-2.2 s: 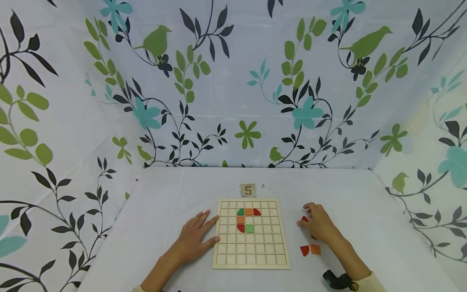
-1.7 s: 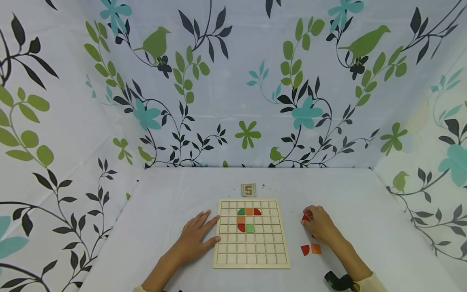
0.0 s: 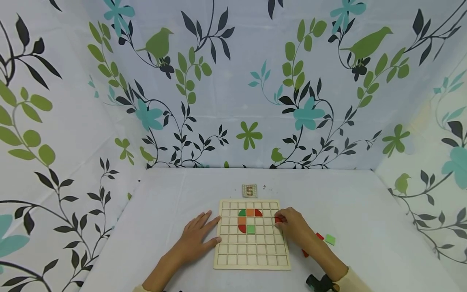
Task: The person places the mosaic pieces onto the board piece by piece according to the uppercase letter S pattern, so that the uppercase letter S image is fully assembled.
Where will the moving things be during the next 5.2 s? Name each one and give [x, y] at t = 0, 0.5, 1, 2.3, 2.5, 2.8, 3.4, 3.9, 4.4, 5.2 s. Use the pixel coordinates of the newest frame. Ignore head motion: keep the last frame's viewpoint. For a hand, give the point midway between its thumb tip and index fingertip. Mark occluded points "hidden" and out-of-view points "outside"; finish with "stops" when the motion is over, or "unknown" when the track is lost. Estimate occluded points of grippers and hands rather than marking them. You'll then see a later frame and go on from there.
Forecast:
red quarter-circle tile: [279, 219] [262, 228] stops
light green square tile: [330, 239] [330, 239] [330, 239] hidden hidden [331, 239] [331, 239] [330, 239] [330, 238] [304, 227]
right hand: [271, 221] [255, 231] [254, 232] [307, 221] [316, 228] [323, 235] [322, 236] [323, 237] [322, 237] [297, 227]

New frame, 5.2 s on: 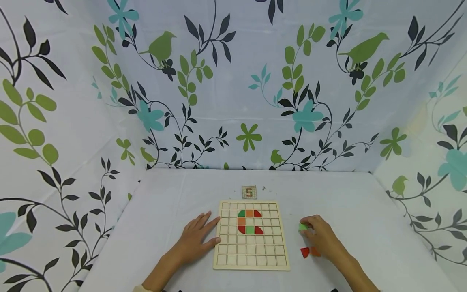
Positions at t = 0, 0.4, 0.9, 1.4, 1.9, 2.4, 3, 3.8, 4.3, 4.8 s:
light green square tile: [303, 228] [277, 231] [261, 238] stops
red quarter-circle tile: [317, 238] [317, 238] [317, 238] [317, 238] [317, 238] [317, 238] [317, 238] [317, 238] [315, 235] [308, 232]
right hand: [296, 228] [270, 232] [255, 242] [256, 242] [256, 243] [256, 242] [259, 240] [308, 235] [309, 237] [301, 234]

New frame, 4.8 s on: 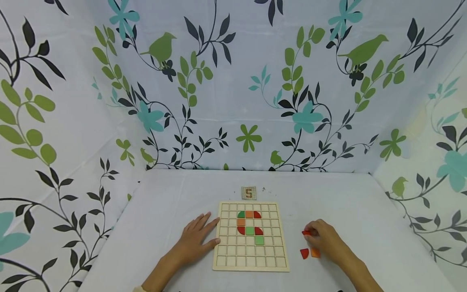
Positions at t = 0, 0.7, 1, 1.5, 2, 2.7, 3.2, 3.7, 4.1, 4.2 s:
red quarter-circle tile: [307, 233] [281, 234] [266, 243] [260, 248] stops
right hand: [300, 235] [275, 238] [260, 245] [255, 253] [256, 253] [255, 250] [252, 254] [251, 254] [252, 250] [253, 250]

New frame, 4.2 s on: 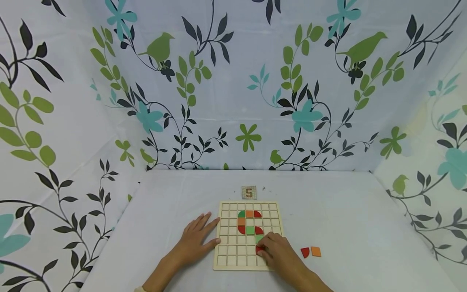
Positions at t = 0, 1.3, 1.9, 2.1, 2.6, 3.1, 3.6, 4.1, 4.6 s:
orange square tile: [316, 251] [316, 251] [316, 251] [316, 251] [316, 251] [316, 251] [317, 251] [316, 250] [307, 235]
right hand: [253, 250] [254, 251] [255, 249] [255, 250] [270, 242] [306, 245] [306, 250] [307, 248] [298, 234]

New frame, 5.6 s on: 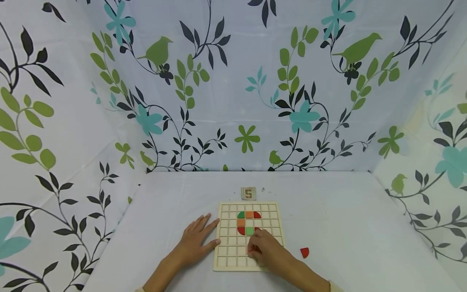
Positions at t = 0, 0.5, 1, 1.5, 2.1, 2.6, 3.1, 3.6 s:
red quarter-circle tile: [304, 252] [304, 252] [305, 252] [305, 253] [300, 252] [297, 244] [287, 228] [250, 241]
right hand: [245, 254] [244, 252] [265, 245] [299, 253] [295, 252] [292, 246] [282, 230] [244, 244]

